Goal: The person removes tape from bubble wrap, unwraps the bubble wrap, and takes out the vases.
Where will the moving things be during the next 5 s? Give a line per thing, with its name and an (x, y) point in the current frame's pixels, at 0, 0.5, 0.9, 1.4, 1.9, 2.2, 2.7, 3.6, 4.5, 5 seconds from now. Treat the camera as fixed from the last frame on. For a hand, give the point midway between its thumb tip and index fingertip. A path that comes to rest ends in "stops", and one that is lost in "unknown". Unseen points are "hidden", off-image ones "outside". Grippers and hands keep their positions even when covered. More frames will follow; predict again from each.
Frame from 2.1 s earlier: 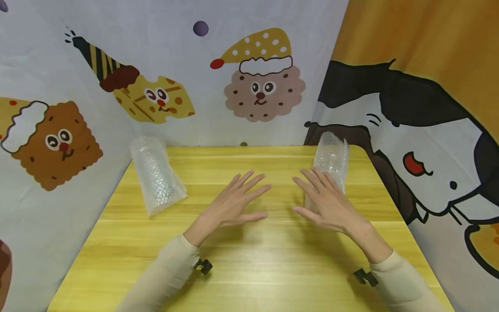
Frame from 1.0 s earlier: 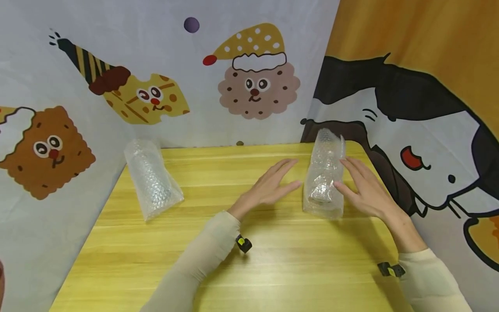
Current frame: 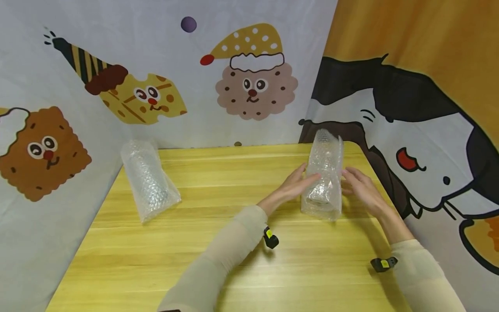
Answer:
bubble-wrapped glass vase: (324, 177) (324, 176) (324, 177) (318, 180) (308, 189) (299, 193) (278, 198) (255, 209) stops
left hand: (315, 167) (318, 167) (318, 167) (312, 172) (301, 179) (292, 184) (271, 191) (249, 205) stops
right hand: (347, 168) (340, 171) (339, 171) (333, 175) (322, 182) (313, 185) (293, 190) (270, 203) (270, 204) (271, 199)

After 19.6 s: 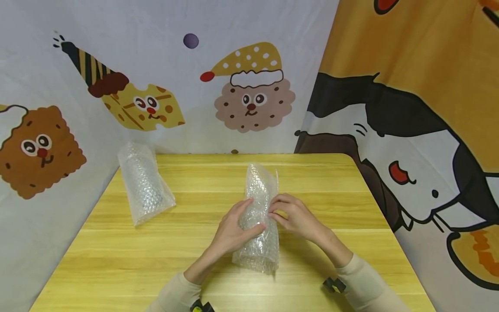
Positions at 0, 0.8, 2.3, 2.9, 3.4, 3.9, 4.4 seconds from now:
right hand: (270, 217) (271, 215) (273, 214) (278, 210) (287, 210) (295, 215) (309, 212)

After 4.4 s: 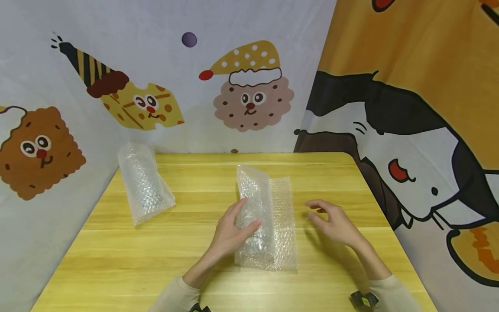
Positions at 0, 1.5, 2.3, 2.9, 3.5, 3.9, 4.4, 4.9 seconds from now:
bubble-wrapped glass vase: (257, 218) (256, 218) (254, 219) (253, 218) (248, 218) (244, 218) stops
left hand: (255, 209) (254, 209) (252, 210) (248, 210) (237, 211) (227, 213) (223, 211) (235, 211)
right hand: (308, 211) (277, 226) (278, 231) stops

